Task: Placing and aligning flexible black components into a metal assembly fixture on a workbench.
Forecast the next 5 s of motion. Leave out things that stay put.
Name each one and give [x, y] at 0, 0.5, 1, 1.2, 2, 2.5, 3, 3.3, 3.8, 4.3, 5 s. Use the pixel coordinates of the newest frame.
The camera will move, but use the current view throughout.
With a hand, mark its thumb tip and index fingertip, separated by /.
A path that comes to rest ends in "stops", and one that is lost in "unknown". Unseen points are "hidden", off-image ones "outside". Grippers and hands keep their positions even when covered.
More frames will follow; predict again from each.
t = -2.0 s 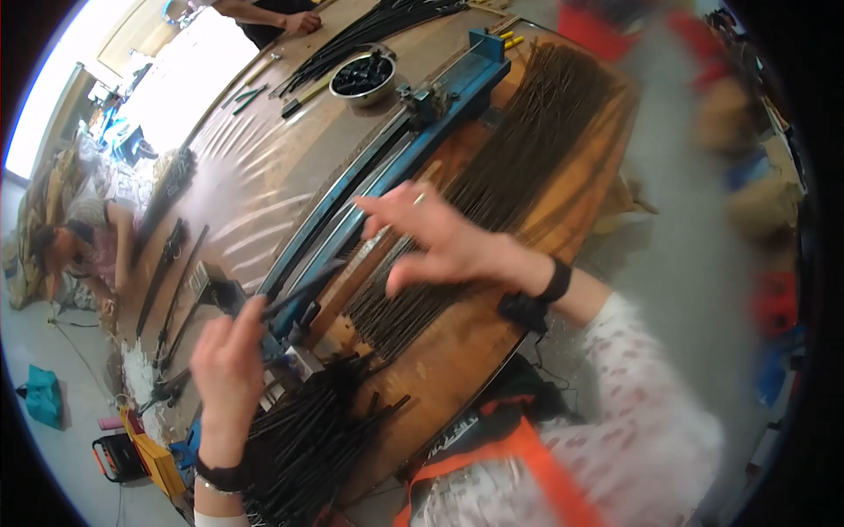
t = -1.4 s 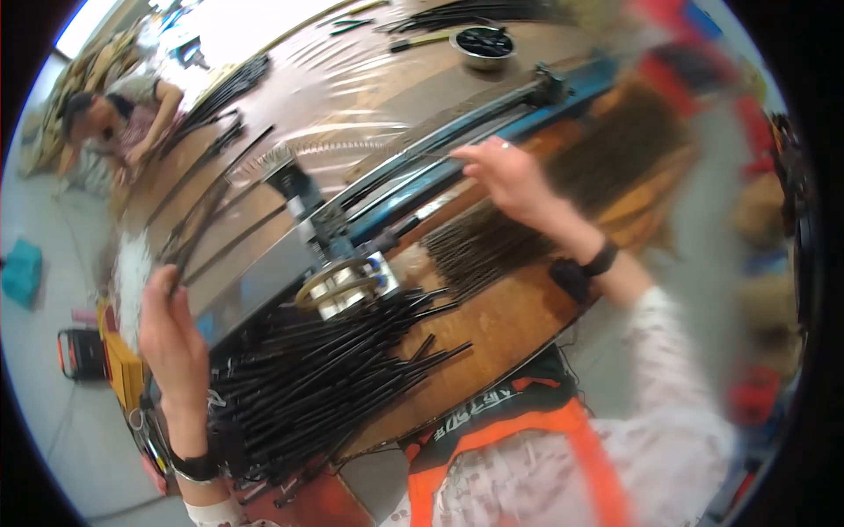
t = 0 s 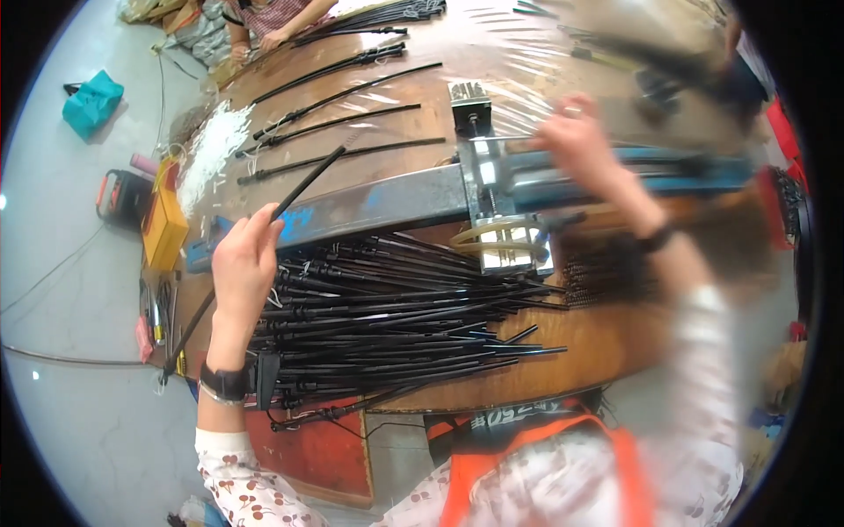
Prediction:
black umbrella shaft: [244, 244] [352, 188] [354, 191] [365, 191] [312, 160] [324, 159] stops
black umbrella shaft: hidden hidden hidden hidden hidden [385, 330] [462, 323] [518, 342] [628, 169] [602, 137] [311, 124]
long coil spring: [554, 142] [563, 159] [567, 161] hidden hidden hidden hidden hidden hidden hidden hidden
long coil spring: hidden hidden hidden hidden hidden [651, 285] [655, 312] [624, 318] [689, 208] [648, 183] [507, 32]
metal sliding carriage of the fixture: [688, 169] [676, 166] [658, 166] [687, 146] stops
left hand: [274, 226]/[271, 206] [435, 177]/[430, 175] [447, 176]/[433, 177] [444, 171]/[427, 175] [381, 161]/[376, 153] [438, 317]/[423, 306] [527, 322]/[503, 324] [546, 336]/[532, 333] [591, 176]/[637, 152] [575, 151]/[598, 131] [309, 128]/[315, 100]
right hand: [542, 137]/[539, 142] [666, 155]/[666, 153] [654, 177]/[648, 157] [621, 243]/[621, 224] [577, 331]/[578, 319] [587, 326]/[579, 311] [572, 312]/[572, 304] [577, 325]/[579, 305] [672, 201]/[689, 172] [662, 190]/[670, 173] [588, 159]/[580, 150]

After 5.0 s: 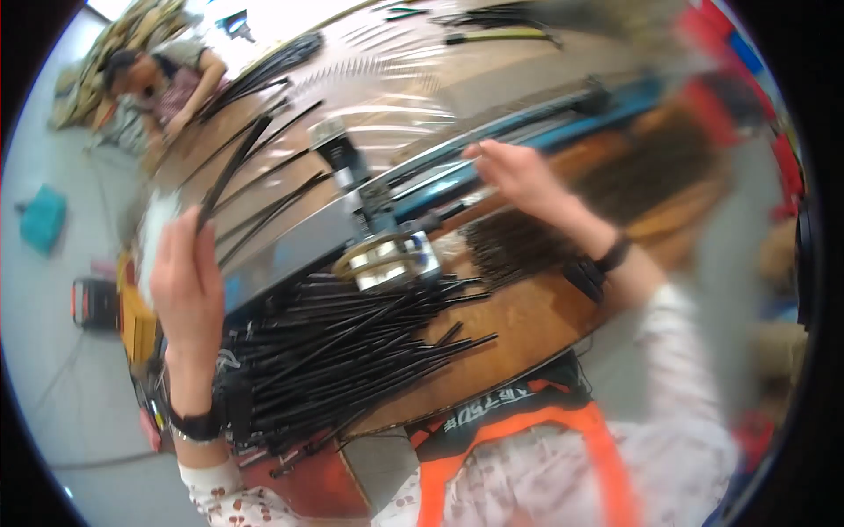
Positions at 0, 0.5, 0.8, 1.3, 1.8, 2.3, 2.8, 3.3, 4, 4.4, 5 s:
black umbrella shaft: [191, 244] [203, 318] [199, 321] [251, 256] [266, 249] [281, 240] [236, 230] [256, 227] stops
black umbrella shaft: hidden hidden hidden hidden hidden hidden hidden [322, 352] [396, 353] [425, 207] [404, 184]
long coil spring: [369, 66] [298, 103] [465, 135] [454, 152] [449, 150] hidden hidden hidden hidden hidden hidden
long coil spring: hidden hidden hidden hidden hidden hidden hidden [580, 246] [575, 263] [599, 192] [592, 156]
metal sliding carriage of the fixture: [591, 99] [591, 99] [591, 99] [571, 111] [543, 123] [597, 99] stops
left hand: [203, 236]/[198, 214] [209, 310]/[200, 291] [222, 285]/[217, 267] [337, 212]/[329, 215] [345, 203]/[333, 205] [330, 205]/[322, 210] [271, 213]/[267, 205] [362, 332]/[346, 333] [445, 333]/[448, 318] [454, 210]/[469, 182] [442, 196]/[460, 173]
right hand: [473, 162]/[464, 156] [331, 207]/[333, 198] [472, 127]/[470, 130] [551, 108]/[554, 107] [534, 146]/[516, 126] [476, 221]/[465, 204] [519, 296]/[518, 285] [530, 272]/[524, 264] [501, 313]/[493, 295] [578, 202]/[587, 153] [568, 181]/[576, 139]

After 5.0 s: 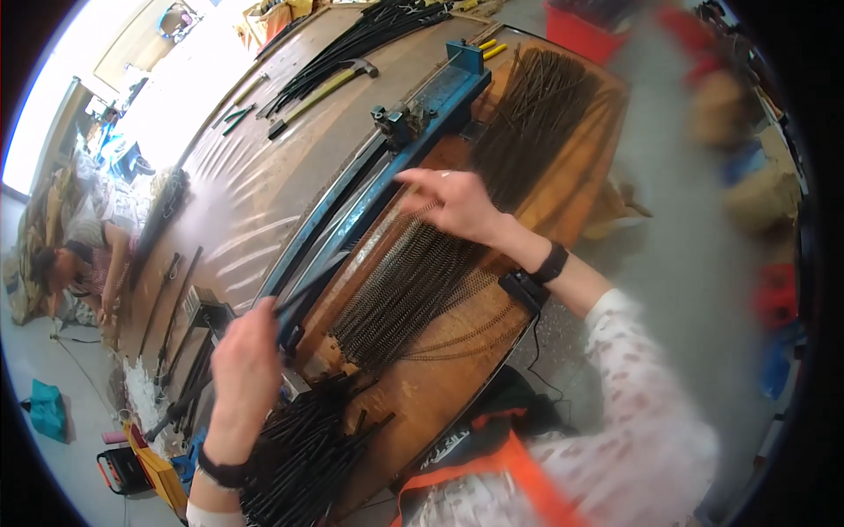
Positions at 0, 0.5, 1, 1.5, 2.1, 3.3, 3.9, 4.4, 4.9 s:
black umbrella shaft: [237, 345] [219, 394] [163, 466] [189, 467] [209, 397] [224, 383] [198, 370] stops
black umbrella shaft: hidden hidden hidden hidden hidden hidden hidden [273, 446] [291, 461]
long coil spring: [409, 198] [337, 293] [203, 255] [226, 291] [329, 224] hidden hidden hidden hidden
metal sliding carriage of the fixture: [398, 125] [398, 125] [398, 125] [398, 125] [394, 142] [388, 139] [388, 139] [388, 139] hidden
left hand: [278, 328]/[279, 305] [224, 388]/[225, 369] [161, 460]/[151, 452] [186, 460]/[176, 453] [236, 350]/[234, 355] [231, 348]/[230, 356] [213, 403]/[204, 391] [313, 407]/[302, 403] [342, 428]/[332, 420]
right hand: [396, 237]/[384, 193] [330, 307]/[301, 290] [226, 335]/[223, 329] [240, 319]/[239, 316] [384, 143]/[383, 140] [328, 318]/[316, 310] [442, 317]/[429, 315] [383, 364]/[386, 352] [385, 371]/[386, 360]

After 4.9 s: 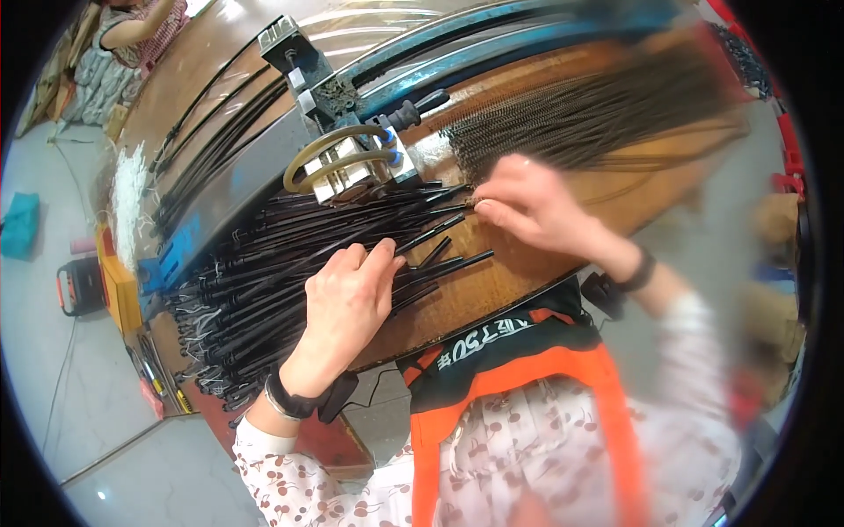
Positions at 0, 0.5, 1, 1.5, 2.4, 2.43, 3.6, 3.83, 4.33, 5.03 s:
black umbrella shaft: [350, 277] [360, 288] [395, 342] [387, 351] [383, 355] [383, 355] [383, 355] [383, 355] [383, 355] [411, 339]
black umbrella shaft: hidden hidden hidden hidden [348, 336] [357, 331] [376, 334] [376, 334] [387, 338] [393, 329]
long coil spring: [587, 171] [590, 183] [602, 219] [598, 211] hidden hidden [590, 202] stops
left hand: [397, 261]/[392, 246] [403, 276]/[398, 259] [458, 303]/[448, 291] [470, 291]/[462, 278] [402, 300]/[393, 290] [410, 301]/[402, 290] [381, 332]/[369, 323] [358, 328]/[347, 320] [438, 299]/[437, 272] [467, 300]/[464, 268]
right hand: [485, 209]/[489, 197] [477, 240]/[474, 214] [510, 262]/[494, 243] [530, 238]/[515, 231] [490, 261]/[495, 242] [489, 264]/[493, 244] [515, 188]/[513, 184] [514, 185]/[510, 180] [504, 233]/[488, 219] [517, 241]/[487, 219]

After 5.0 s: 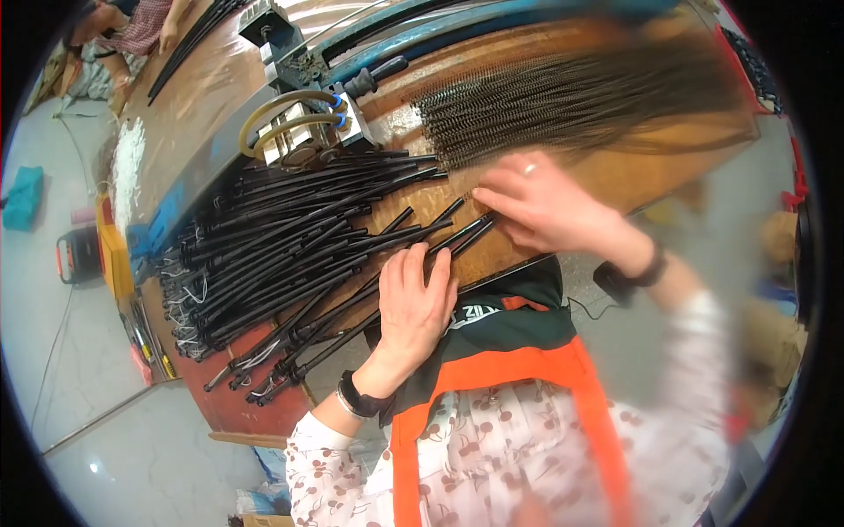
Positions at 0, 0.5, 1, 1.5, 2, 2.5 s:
black umbrella shaft: [382, 314] [396, 305] [376, 31] [396, 15] [329, 102] [316, 244]
black umbrella shaft: [372, 303] [378, 296] [340, 46] [358, 34] [309, 110] [302, 240]
long coil spring: [593, 178] [639, 154] [655, 48] [644, 31] [588, 36] [618, 116]
long coil spring: [587, 169] [618, 148] [625, 41] [620, 27] [551, 39] [574, 121]
left hand: [452, 277]/[448, 243] [436, 267]/[434, 239] [413, 39]/[430, 18] [431, 44]/[444, 27] [368, 104]/[379, 81] [346, 211]/[358, 186]
right hand: [508, 218]/[476, 191] [542, 182]/[534, 161] [585, 48]/[579, 16] [599, 35]/[603, 22] [533, 51]/[529, 20] [545, 170]/[575, 130]

